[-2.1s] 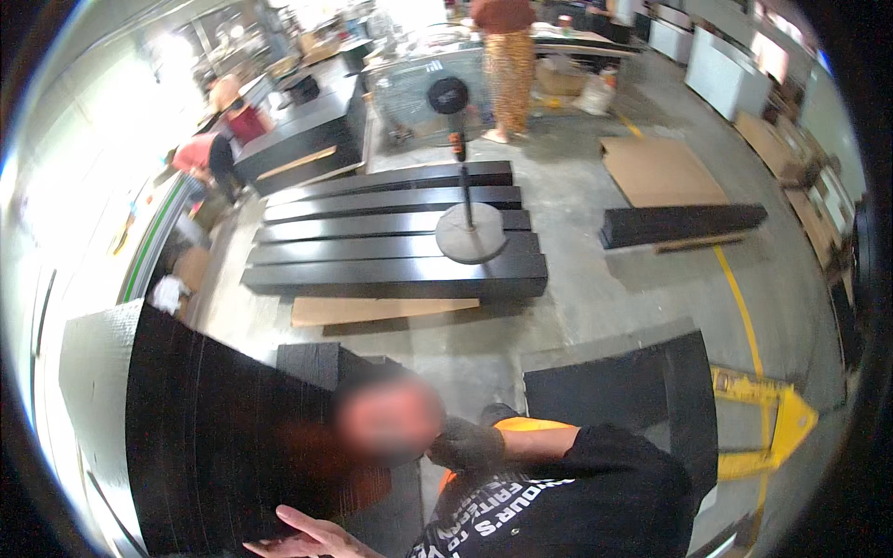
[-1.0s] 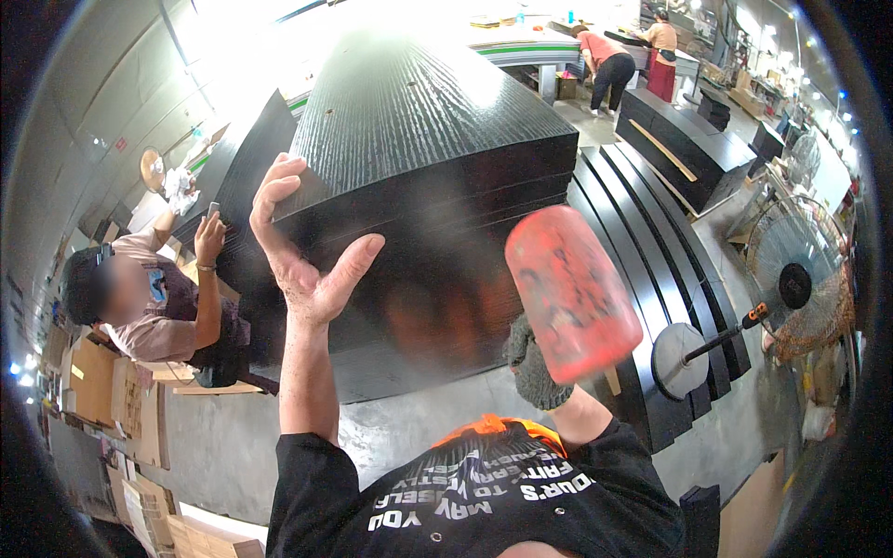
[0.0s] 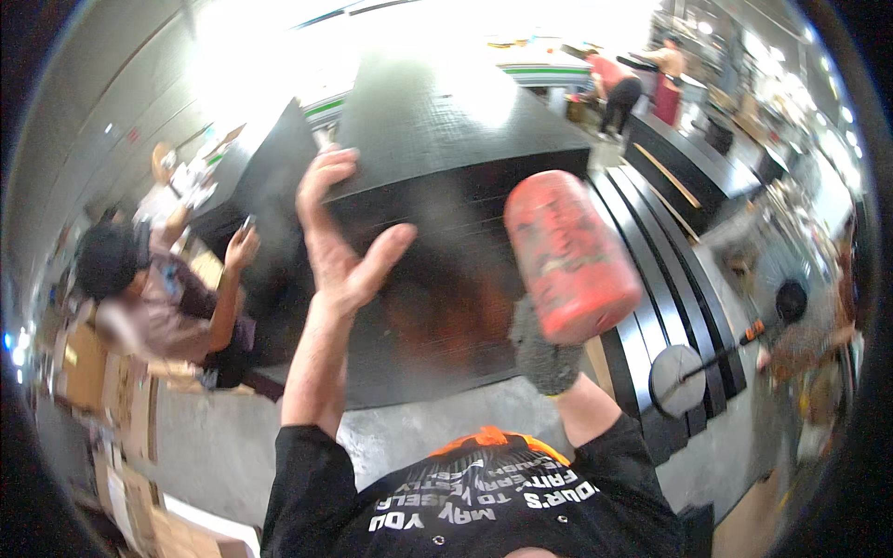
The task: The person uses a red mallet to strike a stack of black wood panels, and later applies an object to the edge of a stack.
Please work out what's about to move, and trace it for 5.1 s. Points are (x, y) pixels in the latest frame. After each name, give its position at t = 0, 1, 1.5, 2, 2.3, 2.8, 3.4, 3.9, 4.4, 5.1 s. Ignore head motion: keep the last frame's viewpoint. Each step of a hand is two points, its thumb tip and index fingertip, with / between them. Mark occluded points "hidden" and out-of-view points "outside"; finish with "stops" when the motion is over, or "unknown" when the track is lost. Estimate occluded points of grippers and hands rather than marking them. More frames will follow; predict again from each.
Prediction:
red mallet: (571, 258) (603, 235) (611, 229) (617, 237) (609, 229) (619, 231) (648, 268) (758, 297) (665, 208) (577, 187)
left hand: (407, 228)/(342, 165) (414, 195)/(383, 153) (419, 189)/(390, 149) (418, 192)/(391, 152) (417, 205)/(388, 163) (425, 207)/(383, 167) (423, 211)/(383, 169) (399, 200)/(376, 159) (283, 184)/(296, 187) (294, 175)/(308, 178)
right hand: (562, 293)/(544, 268) (567, 294)/(544, 275) (570, 285)/(553, 253) (566, 288)/(562, 253) (578, 286)/(542, 302) (574, 310)/(561, 292) (586, 327)/(581, 305) (703, 321)/(688, 294) (672, 241)/(633, 269) (588, 223)/(569, 253)

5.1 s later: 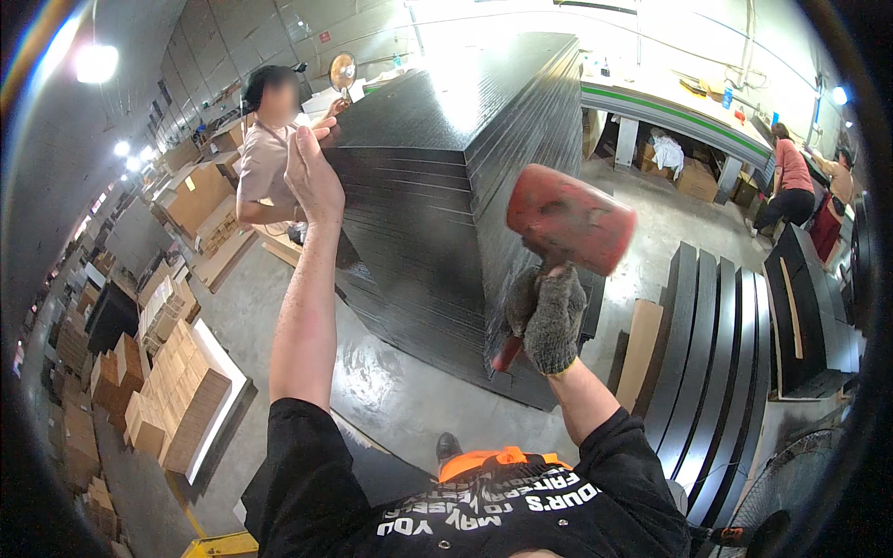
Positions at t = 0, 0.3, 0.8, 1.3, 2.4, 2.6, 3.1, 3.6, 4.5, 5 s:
red mallet: (569, 220) (546, 225) (566, 179) (561, 179) (389, 263) (401, 256) (408, 275) (526, 317) (471, 334) (405, 285)
right hand: (556, 262)/(532, 285) (535, 273)/(527, 287) (559, 229)/(536, 249) (555, 227)/(533, 251) (419, 315)/(431, 265) (426, 310)/(438, 261) (428, 328)/(445, 284) (507, 358)/(485, 347) (470, 367)/(486, 319) (428, 332)/(446, 285)

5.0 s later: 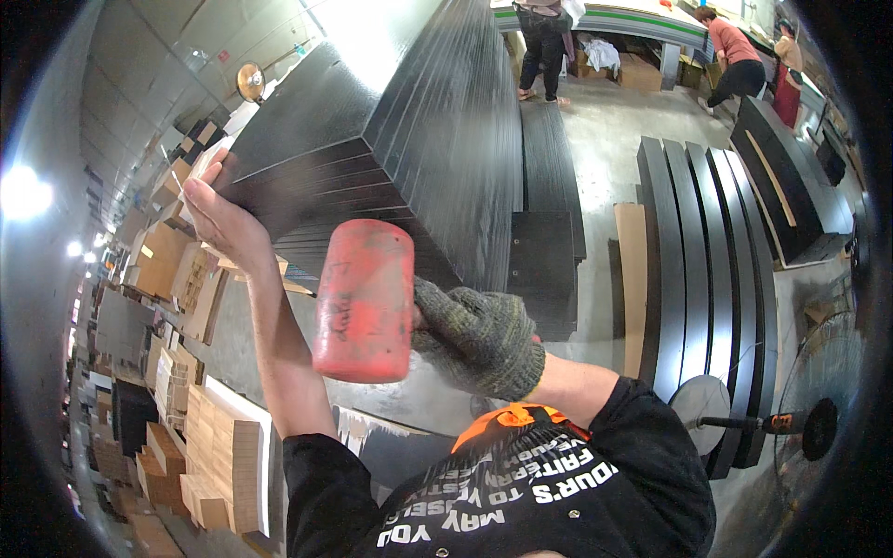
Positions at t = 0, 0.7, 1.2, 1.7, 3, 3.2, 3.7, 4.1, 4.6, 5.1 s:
red mallet: (366, 301) (363, 293) (385, 312) (364, 328) (415, 360) (439, 352) (450, 356) (455, 379) (471, 374) (515, 365)
right hand: (410, 342)/(411, 285) (407, 336)/(413, 282) (421, 346)/(423, 302) (404, 355)/(402, 302) (442, 375)/(444, 347) (461, 374)/(466, 358) (481, 386)/(483, 366) (483, 391)/(491, 379) (496, 389)/(502, 384) (533, 386)/(535, 374)

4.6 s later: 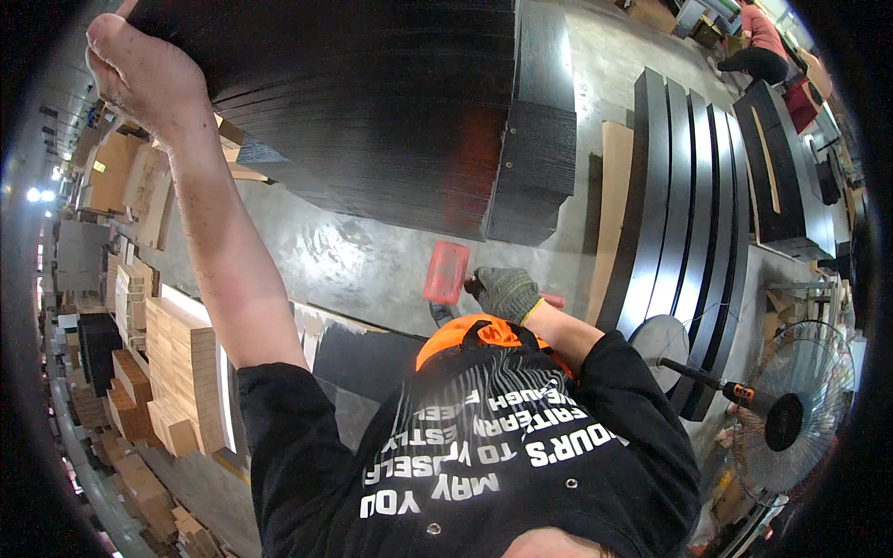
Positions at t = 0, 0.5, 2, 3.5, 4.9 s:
red mallet: (446, 272) (496, 266) (545, 219) (514, 213) (519, 220)
left hand: (100, 32)/outside (97, 39)/(131, 16) (89, 48)/(115, 35) (98, 32)/(131, 14) (109, 23)/(131, 15)
right hand: (474, 292)/(480, 286) (514, 293)/(516, 280) (506, 240)/(504, 248) (482, 255)/(480, 262) (485, 259)/(486, 261)

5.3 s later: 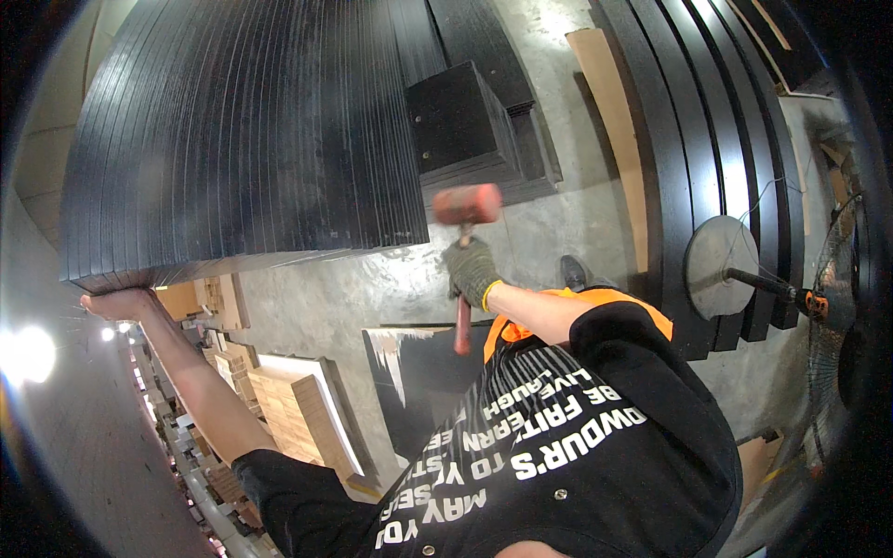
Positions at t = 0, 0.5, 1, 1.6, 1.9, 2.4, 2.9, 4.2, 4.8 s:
red mallet: (466, 206) (448, 221) (455, 210) (484, 195) (465, 204) (472, 203) (438, 223) (458, 204) (463, 212)
right hand: (444, 254)/(448, 257) (439, 265)/(445, 267) (445, 254)/(448, 259) (447, 243)/(451, 250) (443, 252)/(448, 259) (434, 267)/(444, 266) (430, 272)/(439, 275) (444, 248)/(448, 255) (442, 254)/(448, 261)

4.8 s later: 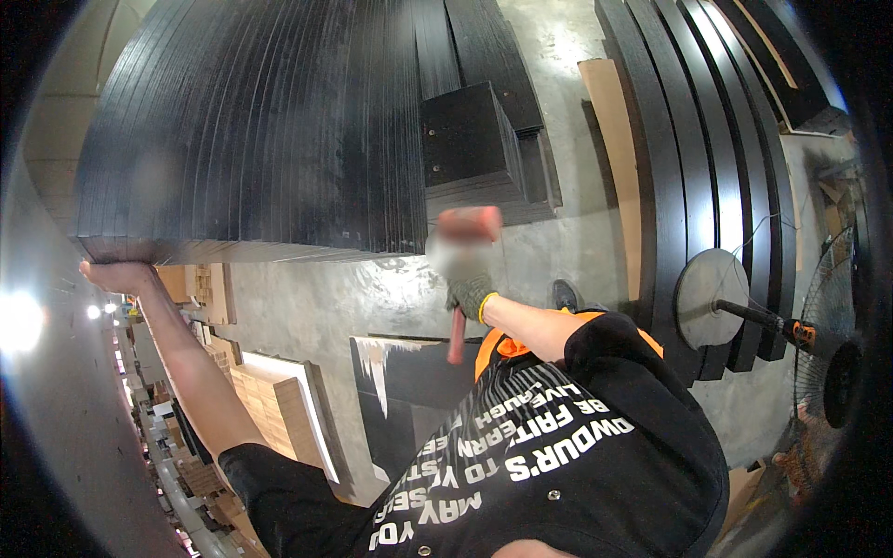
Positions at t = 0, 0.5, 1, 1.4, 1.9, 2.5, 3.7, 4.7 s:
red mallet: (469, 226) (441, 233) (455, 215) (459, 210) (480, 213) (448, 220) (446, 212) (443, 228)
right hand: (445, 265)/(450, 272) (432, 279)/(439, 283) (431, 268)/(437, 274) (440, 258)/(445, 264) (442, 252)/(448, 258) (436, 262)/(442, 266) (427, 257)/(434, 261) (429, 268)/(435, 274)

